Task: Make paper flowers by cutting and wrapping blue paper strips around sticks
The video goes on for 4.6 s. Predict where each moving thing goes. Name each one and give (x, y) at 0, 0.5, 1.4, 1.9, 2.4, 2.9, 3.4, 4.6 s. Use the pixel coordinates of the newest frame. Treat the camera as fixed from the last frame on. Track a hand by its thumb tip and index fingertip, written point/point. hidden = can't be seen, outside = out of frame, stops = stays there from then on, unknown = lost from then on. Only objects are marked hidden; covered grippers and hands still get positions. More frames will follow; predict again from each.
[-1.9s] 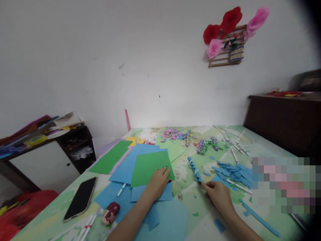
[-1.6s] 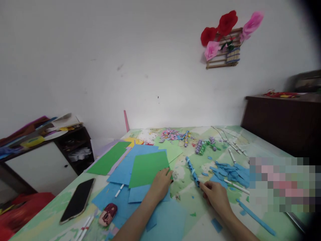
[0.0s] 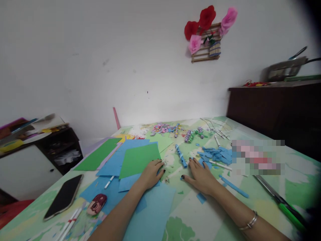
left hand: (164, 170)/(165, 164) (164, 170)/(165, 165) (164, 170)/(165, 164) (164, 169)/(166, 165) (164, 170)/(165, 165) (163, 169)/(166, 165) (157, 168)/(162, 166) (165, 157)/(161, 161)

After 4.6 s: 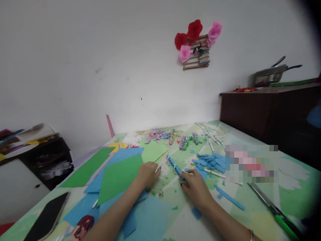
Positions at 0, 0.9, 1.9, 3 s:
blue paper stick with pale spiral strip: (176, 168) (174, 169) (174, 168) (175, 161)
left hand: (159, 168)/(155, 172) (173, 143)/(170, 142) (168, 143)/(167, 144) (159, 152)/(162, 152)
right hand: (185, 183)/(180, 177) (186, 181)/(180, 183) (186, 180)/(179, 183) (184, 175)/(188, 172)

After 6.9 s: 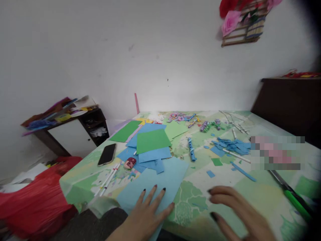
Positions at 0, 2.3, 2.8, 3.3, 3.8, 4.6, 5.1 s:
blue paper stick with pale spiral strip: (191, 149) hidden (157, 135) stops
light blue paper sheet: (155, 187) (319, 135) (202, 157) (213, 146) (208, 144) (207, 143) (205, 142)
bunch of blue paper strips: (231, 147) (231, 147) (231, 147) (230, 145) (228, 144) (227, 144) (221, 145)
left hand: (152, 217)/(173, 202) (172, 137)/(169, 131) (168, 139)/(166, 138) (223, 169)/(214, 143) (204, 160)/(198, 148) (200, 157)/(198, 149) (199, 155)/(197, 149)

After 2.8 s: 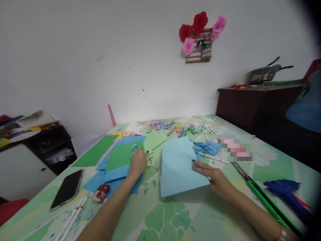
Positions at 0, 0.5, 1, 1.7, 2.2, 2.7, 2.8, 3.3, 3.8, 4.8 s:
light blue paper sheet: (181, 166) (189, 152) (185, 150) (183, 149) (182, 148) (179, 144) stops
bunch of blue paper strips: (206, 148) (204, 147) (203, 147) (202, 148) (197, 150) (195, 153) (194, 153) (201, 143) (199, 157) hidden
left hand: (147, 152)/(145, 151) (200, 174)/(190, 149) (184, 168)/(177, 157) (180, 166)/(177, 158) (178, 164)/(176, 157) (173, 162)/(172, 156) (172, 162)/(172, 156) (173, 161)/(172, 155) (174, 162)/(174, 155) (177, 163)/(176, 157)
right hand: (203, 175)/(192, 167) (208, 146)/(200, 141) (205, 143)/(207, 141) (205, 150)/(200, 141) (191, 141)/(192, 141) (183, 144)/(184, 143) (184, 144)/(184, 144) (197, 142)/(194, 140) (195, 160)/(191, 152) unknown

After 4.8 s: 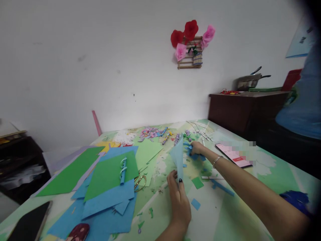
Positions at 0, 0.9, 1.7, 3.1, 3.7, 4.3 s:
light blue paper sheet: (178, 158) (178, 157) (171, 167) (163, 162) (161, 158) (163, 161)
bunch of blue paper strips: hidden (193, 155) (190, 155) (150, 134) stops
left hand: (177, 182)/(176, 172) (177, 181)/(174, 172) (183, 192)/(175, 171) (166, 187)/(164, 171) (160, 188)/(164, 171) (163, 193)/(167, 175)

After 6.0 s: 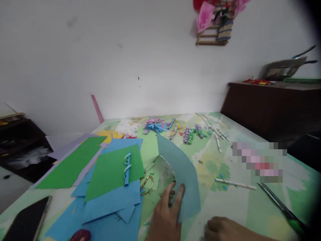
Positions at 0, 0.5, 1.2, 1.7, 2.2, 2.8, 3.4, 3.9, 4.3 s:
light blue paper sheet: (182, 173) (188, 178) (200, 188) (198, 230) (198, 221) (195, 213) (195, 211) (194, 207) (193, 205)
right hand: outside (159, 124)/(159, 123) (224, 229)/(207, 206) outside outside outside (229, 237)/(234, 240) (229, 230)/(232, 238) (227, 228)/(231, 237)

